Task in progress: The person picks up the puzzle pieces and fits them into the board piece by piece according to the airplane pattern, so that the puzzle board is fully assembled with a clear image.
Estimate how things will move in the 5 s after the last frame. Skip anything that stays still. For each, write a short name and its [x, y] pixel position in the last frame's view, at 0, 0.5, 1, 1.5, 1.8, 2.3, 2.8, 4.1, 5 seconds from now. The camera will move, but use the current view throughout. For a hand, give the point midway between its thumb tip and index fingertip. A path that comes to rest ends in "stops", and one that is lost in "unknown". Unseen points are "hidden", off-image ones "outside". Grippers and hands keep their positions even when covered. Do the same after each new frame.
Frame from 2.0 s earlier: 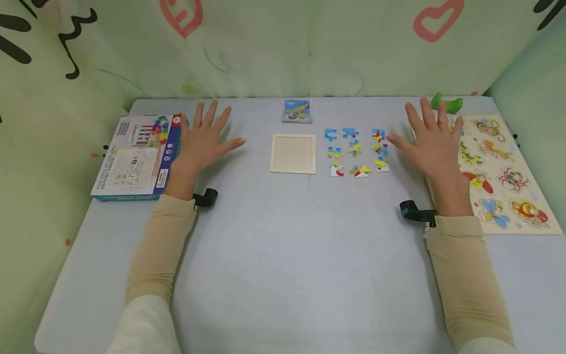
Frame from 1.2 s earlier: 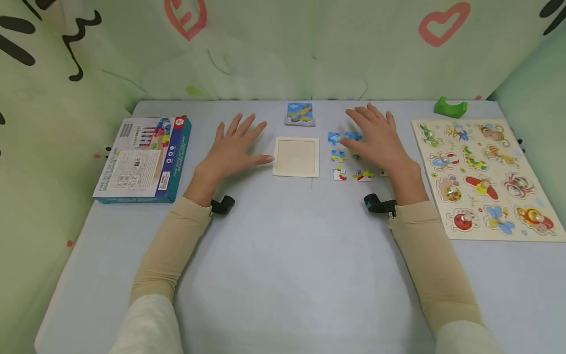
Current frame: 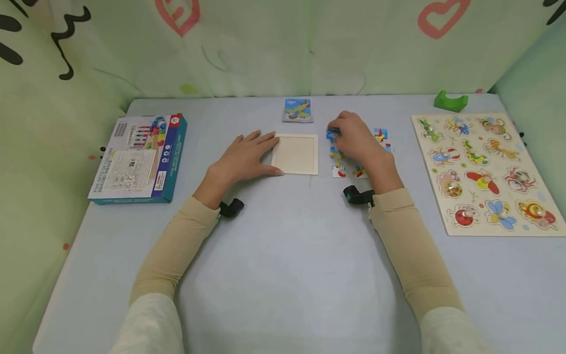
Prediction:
blue sky corner puzzle piece: [332, 135] [332, 133] [333, 134] [333, 134] [332, 133] [334, 133] [333, 130] [299, 142] [284, 141]
right hand: [341, 134] [342, 134] [343, 136] [343, 136] [341, 137] [342, 136] [342, 134] [307, 141] [297, 139]

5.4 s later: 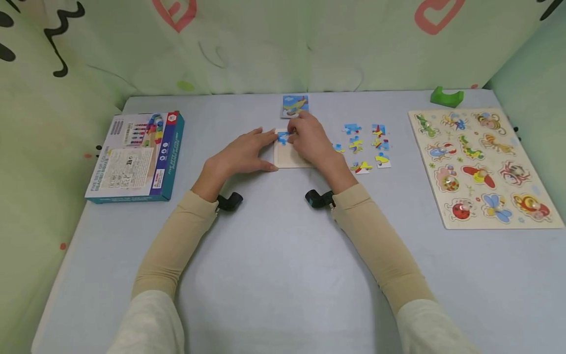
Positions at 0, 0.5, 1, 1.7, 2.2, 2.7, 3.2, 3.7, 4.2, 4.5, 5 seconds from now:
blue sky edge puzzle piece: [353, 129] [353, 129] [353, 129] [353, 129] [353, 129] [352, 126] [352, 125] [354, 126] [350, 126] [341, 127] [321, 133]
right hand: [296, 137] [296, 137] [308, 133] [355, 126] [360, 129] [361, 130] [360, 130] [361, 130] [357, 131] [348, 132] [331, 137]

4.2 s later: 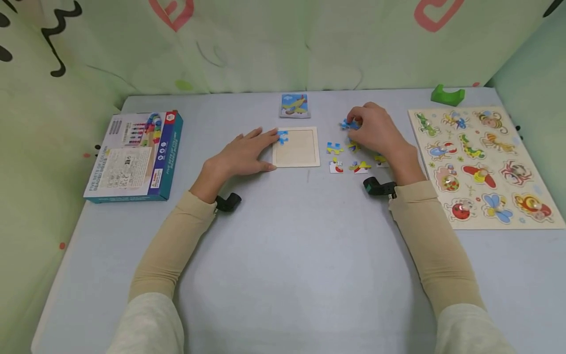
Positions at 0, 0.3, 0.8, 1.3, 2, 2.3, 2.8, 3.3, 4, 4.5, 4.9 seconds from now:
blue sky edge puzzle piece: [349, 125] [339, 126] [320, 132] [297, 136] stops
right hand: [357, 130] [347, 131] [330, 136] [306, 140] [300, 138] [300, 138] [301, 138] [307, 137] [307, 137] [311, 137] [331, 132]

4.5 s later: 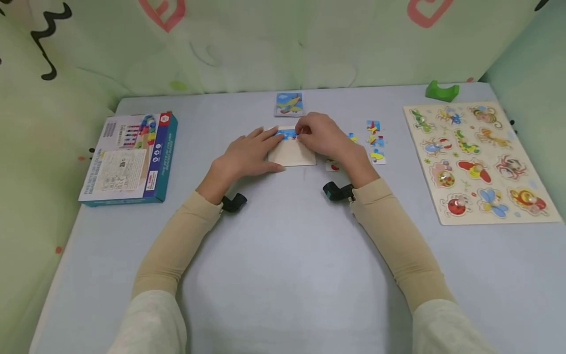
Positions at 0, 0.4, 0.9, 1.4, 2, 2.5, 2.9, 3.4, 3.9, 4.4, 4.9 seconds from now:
puzzle piece with red airplane tail: [373, 126] [373, 126] [373, 126] [374, 125] [373, 125] [374, 123] [374, 122] [366, 121] [346, 123] [330, 131] [314, 134]
right hand: [306, 136] [327, 131] [373, 121] [383, 126] [384, 127] [383, 127] [383, 127] [375, 125] [357, 129] [340, 134] [326, 137]

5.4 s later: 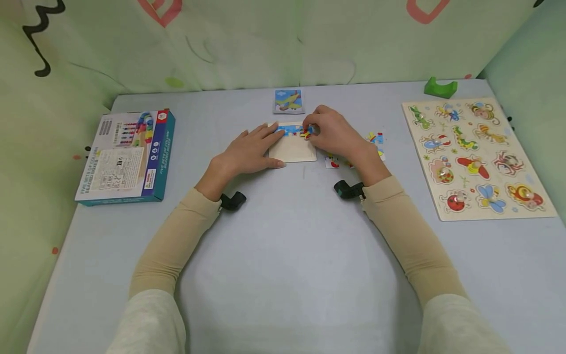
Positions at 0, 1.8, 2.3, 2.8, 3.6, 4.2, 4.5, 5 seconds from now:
right hand: [316, 134] [311, 133] [313, 132] [315, 133] [314, 131] [335, 139] stops

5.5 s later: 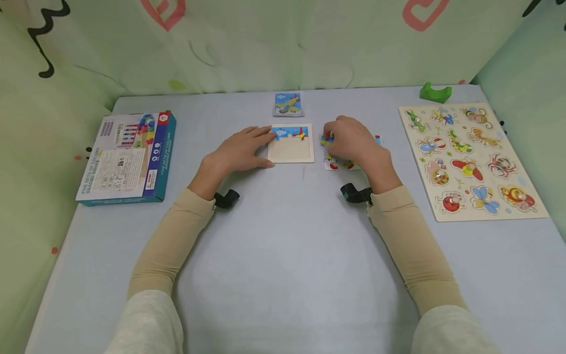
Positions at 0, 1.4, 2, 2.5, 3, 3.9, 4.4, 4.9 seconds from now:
blue and yellow puzzle piece: [327, 143] [310, 143] [290, 147] [285, 147] [279, 144] stops
right hand: [337, 145] [323, 147] [302, 151] [297, 151] [291, 147] [292, 143] stops

